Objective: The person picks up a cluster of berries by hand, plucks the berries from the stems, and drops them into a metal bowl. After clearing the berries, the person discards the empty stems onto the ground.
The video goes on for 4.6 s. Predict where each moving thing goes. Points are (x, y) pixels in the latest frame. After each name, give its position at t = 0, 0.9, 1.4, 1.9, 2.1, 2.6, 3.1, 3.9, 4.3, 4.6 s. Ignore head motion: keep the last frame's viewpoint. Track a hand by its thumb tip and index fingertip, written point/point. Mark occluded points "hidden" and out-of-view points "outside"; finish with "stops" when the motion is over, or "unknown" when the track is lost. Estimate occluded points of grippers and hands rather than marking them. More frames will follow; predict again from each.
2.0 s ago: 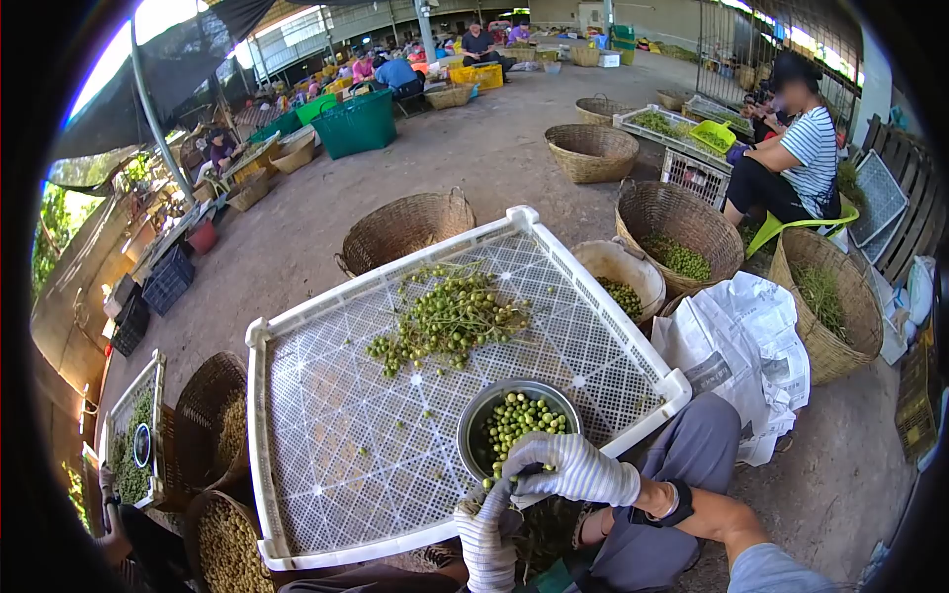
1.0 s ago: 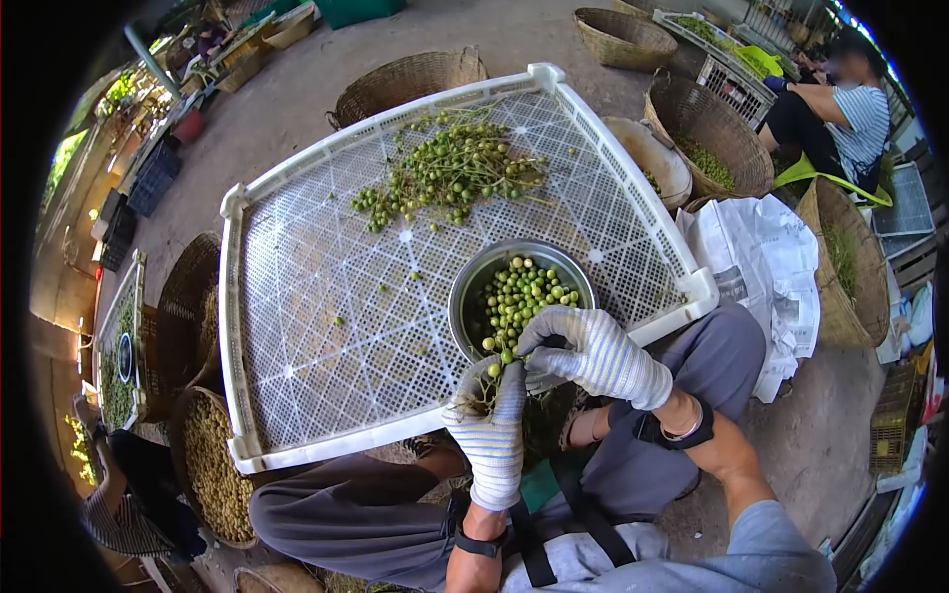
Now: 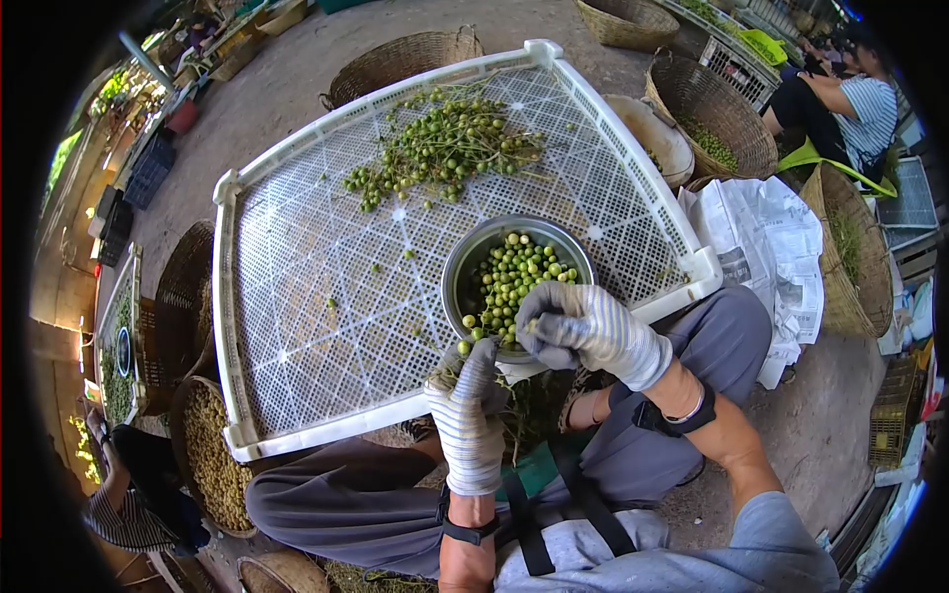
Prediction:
small sprig of green berries: (472, 356) (499, 358) (496, 365) (501, 373) (503, 376) (494, 378) (499, 376) (508, 376) (513, 370) (509, 365)
left hand: (485, 348)/(486, 352) (503, 363)/(504, 363) (492, 371)/(504, 363) (499, 380)/(511, 378) (500, 379)/(512, 376) (518, 375)/(519, 367) (515, 367)/(516, 360) (533, 373)/(532, 359) (512, 365)/(523, 358) (505, 361)/(514, 362)
right hand: (537, 322)/(524, 324) (526, 336)/(514, 329) (539, 337)/(529, 338) (528, 336)/(510, 339) (528, 345)/(515, 344) (537, 339)/(529, 330) (523, 357)/(521, 342) (524, 369)/(518, 350) (528, 356)/(521, 339) (544, 305)/(537, 285)

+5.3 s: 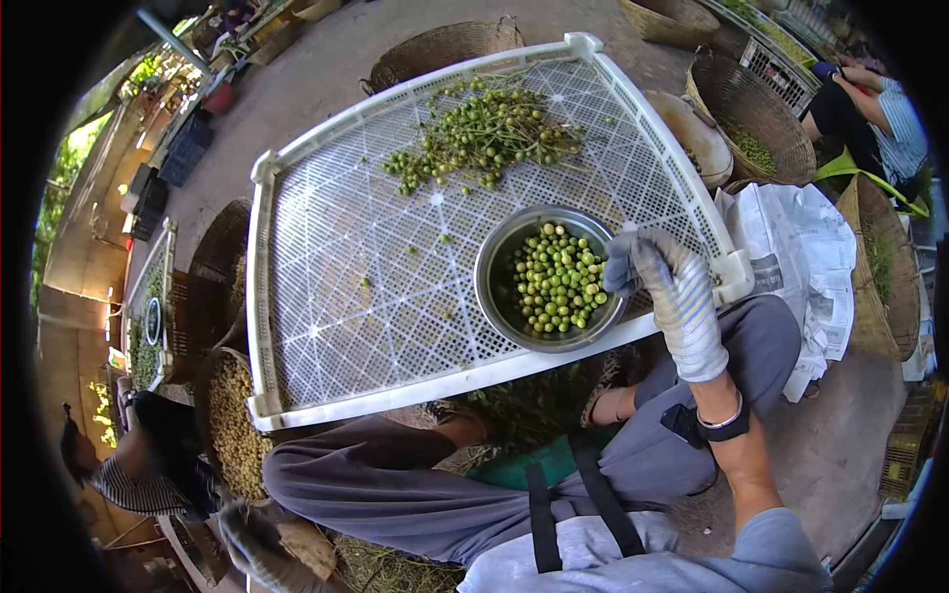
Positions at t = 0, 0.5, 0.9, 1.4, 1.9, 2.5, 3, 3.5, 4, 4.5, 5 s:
large branched cluster of green berries: (408, 169) (408, 169) (408, 169) (417, 174) (371, 221) (411, 339) (415, 297) (389, 300) (378, 316) (413, 332) (389, 323)
left hand: (238, 517)/(228, 502) (286, 575)/(283, 570) (277, 237)/(285, 232) (413, 188)/(396, 159) (344, 237)/(346, 226) (391, 365)/(397, 339) (392, 358)/(399, 334) (385, 346)/(415, 342) (375, 337)/(386, 314) (408, 357)/(413, 327) (403, 346)/(403, 313)
right hand: (633, 245)/(614, 249) (605, 271)/(592, 270) (671, 284)/(631, 311) (620, 323)/(605, 319) (588, 330)/(582, 323) (421, 308)/(417, 298) (445, 237)/(438, 242) (421, 284)/(411, 277) (434, 372)/(411, 362) (424, 331)/(426, 309) (436, 339)/(431, 311)

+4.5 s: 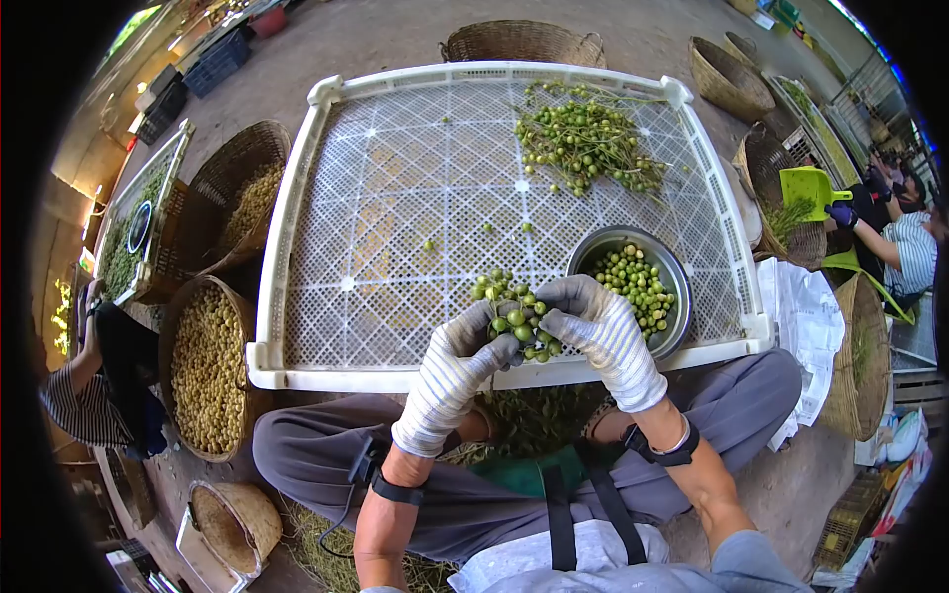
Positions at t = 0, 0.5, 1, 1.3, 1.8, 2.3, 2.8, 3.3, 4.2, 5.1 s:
large branched cluster of green berries: (516, 316) (509, 300) (588, 259) (610, 252) (578, 251) (594, 268) (591, 275) (589, 278) (572, 275) (567, 287)
left hand: (517, 342)/(520, 311) (531, 330)/(520, 293) (600, 308)/(589, 272) (617, 299)/(608, 265) (583, 288)/(576, 258) (607, 303)/(607, 286) (600, 309)/(594, 272) (597, 308)/(578, 267) (581, 309)/(567, 272) (587, 325)/(568, 285)
right hand: (546, 318)/(542, 296) (564, 330)/(557, 300) (615, 303)/(616, 283) (628, 304)/(622, 283) (621, 294)/(609, 272) (618, 311)/(598, 296) (622, 316)/(612, 303) (629, 319)/(618, 300) (600, 336)/(595, 309) (589, 343)/(595, 321)

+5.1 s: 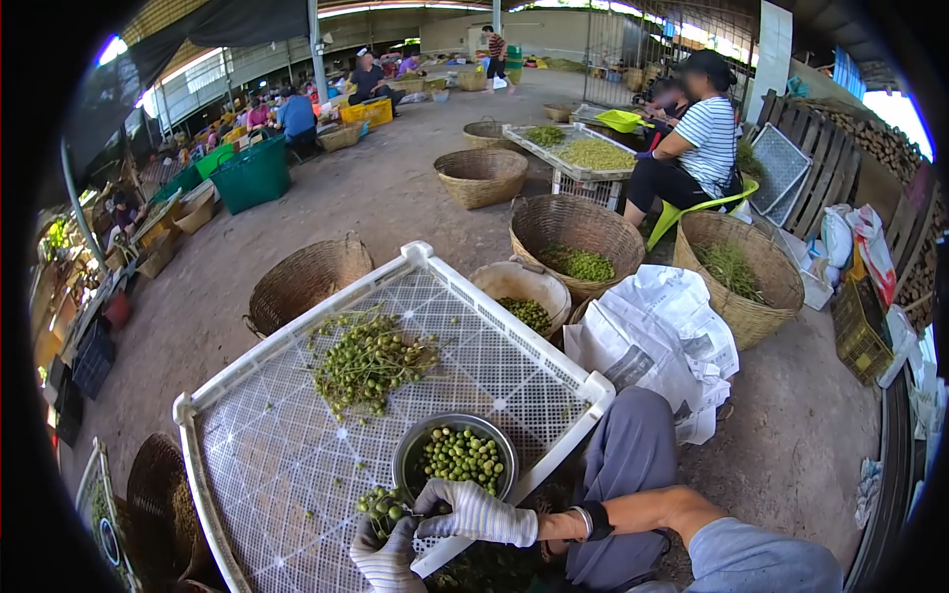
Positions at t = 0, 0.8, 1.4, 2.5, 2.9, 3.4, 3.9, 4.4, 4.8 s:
left hand: (411, 523)/(386, 503) (416, 522)/(395, 503) (418, 522)/(397, 504) (412, 524)/(395, 504) (394, 517)/(386, 507) (392, 521)/(385, 495) (420, 525)/(414, 502) (413, 523)/(414, 518) (409, 523)/(413, 522)
right hand: (421, 533)/(421, 514) (419, 541)/(409, 523) (427, 534)/(425, 514) (427, 538)/(425, 517) (427, 504)/(420, 489) (443, 456)/(434, 436) (425, 513)/(418, 492) (425, 521)/(419, 506) (425, 527)/(419, 513)

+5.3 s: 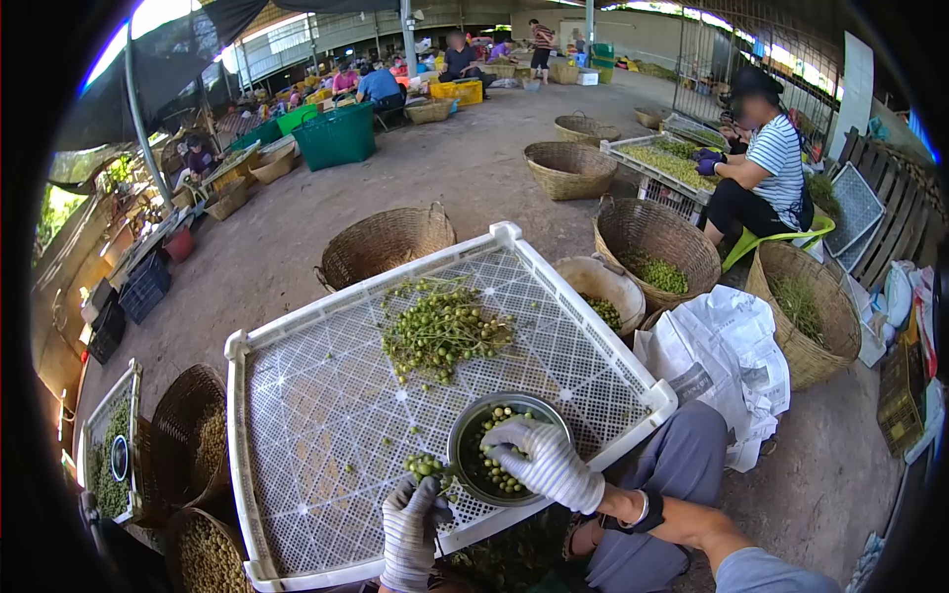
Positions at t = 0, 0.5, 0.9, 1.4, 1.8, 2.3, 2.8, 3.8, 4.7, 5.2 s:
large branched cluster of green berries: (429, 470) (441, 474) (425, 470) (431, 463) (433, 472) (433, 471) (425, 466) (472, 508) stops
left hand: (430, 480)/(436, 479) (461, 493)/(455, 478) (444, 491)/(440, 476) (461, 496)/(445, 460) (423, 494)/(430, 472) (403, 494)/(398, 483) (408, 480)/(406, 475) (461, 499)/(465, 498) (457, 497)/(459, 492) (461, 504)/(457, 500)
right hand: (493, 456)/(492, 443) (476, 500)/(469, 488) (482, 485)/(477, 474) (478, 488)/(466, 473) (480, 480)/(472, 467) (481, 480)/(474, 469) (483, 477)/(475, 468) (473, 501)/(468, 488) (474, 504)/(464, 489) (474, 493)/(469, 488)

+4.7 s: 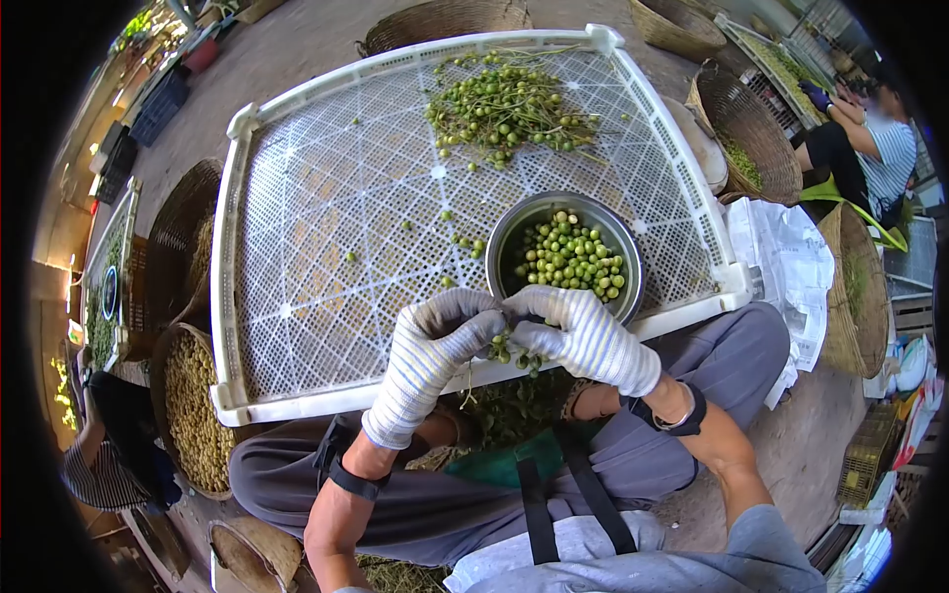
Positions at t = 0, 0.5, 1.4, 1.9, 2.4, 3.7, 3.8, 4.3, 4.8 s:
large branched cluster of green berries: (510, 350) (512, 343) (504, 340) (502, 326) (499, 320) (493, 296) (493, 296) (486, 303) (496, 289)
left hand: (498, 321)/(500, 314) (496, 332)/(492, 324) (474, 307)/(474, 307) (492, 330)/(488, 315) (488, 317)/(486, 319) (496, 329)/(483, 321) (496, 329)/(485, 320) (463, 302)/(471, 306) (482, 315)/(491, 318)
right hand: (514, 337)/(503, 311) (520, 320)/(513, 310) (519, 336)/(496, 315) (520, 330)/(518, 303) (550, 276)/(553, 255) (509, 343)/(510, 324) (509, 341)/(508, 323) (527, 324)/(530, 302) (516, 317)/(509, 292)

